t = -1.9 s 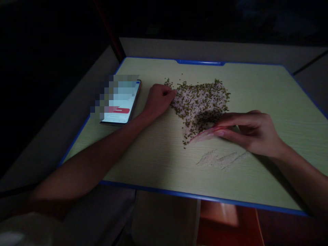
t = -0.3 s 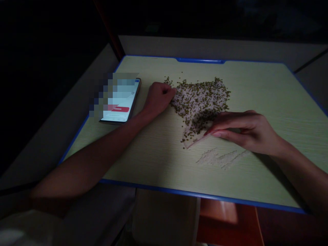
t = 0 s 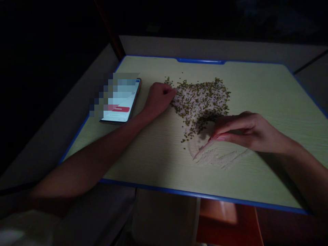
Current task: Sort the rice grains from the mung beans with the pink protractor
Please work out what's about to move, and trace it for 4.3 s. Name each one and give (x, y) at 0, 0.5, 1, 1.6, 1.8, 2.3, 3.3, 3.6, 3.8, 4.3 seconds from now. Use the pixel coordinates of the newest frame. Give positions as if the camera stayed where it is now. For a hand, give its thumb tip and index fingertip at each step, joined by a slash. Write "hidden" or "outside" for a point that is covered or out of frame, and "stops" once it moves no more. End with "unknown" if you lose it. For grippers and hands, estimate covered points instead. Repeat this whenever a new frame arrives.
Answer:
pink transparent protractor: (204, 148) (200, 128) (229, 107) (302, 155) (283, 155) (242, 154) (208, 153) (197, 154) (190, 154) (183, 155)
small pile of white rice grains: (220, 159) (220, 159) (220, 159) (220, 159) (220, 159) (220, 159) (199, 156) (189, 157) (182, 158) (175, 159)
right hand: (216, 141)/(211, 141) (211, 130)/(208, 129) (235, 108)/(240, 103) (306, 157)/(319, 162) (289, 156)/(304, 166) (249, 154)/(262, 162) (211, 153)/(226, 159) (199, 156)/(216, 160) (192, 155)/(208, 160) (184, 156)/(200, 160)

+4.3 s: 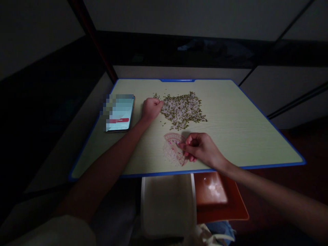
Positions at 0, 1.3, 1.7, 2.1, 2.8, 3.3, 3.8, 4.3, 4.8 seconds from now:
pink transparent protractor: (175, 147) (163, 145) (163, 154) (164, 158) (183, 137) (182, 148) (174, 152) (168, 156) (168, 160)
small pile of white rice grains: (170, 152) (169, 156) (169, 162) (171, 165) (171, 165) (171, 165) (172, 166) (171, 168) (171, 171)
right hand: (176, 147)/(188, 149) (167, 140)/(161, 141) (166, 147)/(158, 148) (167, 152)/(160, 151) (188, 138)/(186, 135) (187, 148)/(190, 149) (180, 151)/(183, 152) (173, 153)/(169, 152) (172, 156)/(167, 155)

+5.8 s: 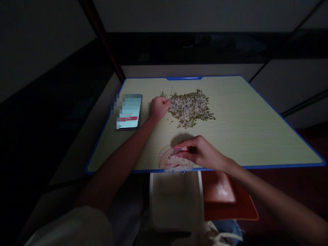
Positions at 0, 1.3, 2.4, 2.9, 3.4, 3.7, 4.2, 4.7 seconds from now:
pink transparent protractor: (176, 160) (174, 159) (188, 160) (186, 160) (186, 160) (185, 162) (191, 151) (232, 101)
right hand: (176, 156)/(172, 151) (178, 154)/(173, 152) (190, 156)/(186, 156) (190, 157)/(184, 155) (189, 157)/(184, 155) (189, 160)/(184, 158) (198, 148)/(193, 144) (238, 99)/(240, 97)

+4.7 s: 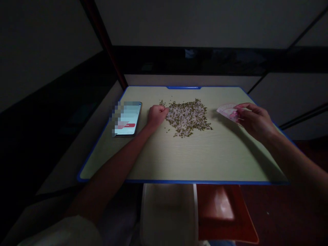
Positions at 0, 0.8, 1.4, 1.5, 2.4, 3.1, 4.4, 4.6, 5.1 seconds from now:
pink transparent protractor: (230, 113) (217, 112) (217, 104) (216, 105) (213, 108) stops
right hand: (236, 111)/(238, 109) (219, 113)/(222, 111) (220, 104)/(223, 102) (219, 105)/(223, 103) (217, 108)/(220, 106) (216, 108)/(219, 106) (216, 110)/(218, 106) stops

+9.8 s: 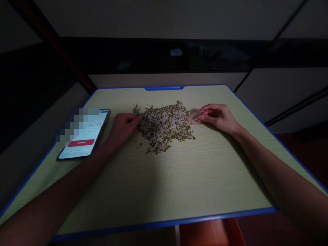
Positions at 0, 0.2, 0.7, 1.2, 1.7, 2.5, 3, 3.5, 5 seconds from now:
pink transparent protractor: (194, 117) (195, 117) (196, 117) (196, 118) (196, 119) (199, 124) (203, 130) (206, 135) (207, 135)
small cluster of green mung beans: (191, 137) (191, 137) (191, 137) (191, 137) (191, 137) (193, 135) (197, 139) (201, 146) (202, 149)
right hand: (198, 119)/(200, 115) (198, 119)/(200, 115) (197, 119)/(200, 115) (198, 119)/(202, 115) (199, 120)/(201, 116) (203, 125)/(206, 120) (207, 131)/(210, 126) (210, 136)/(213, 131) (211, 136)/(213, 130)

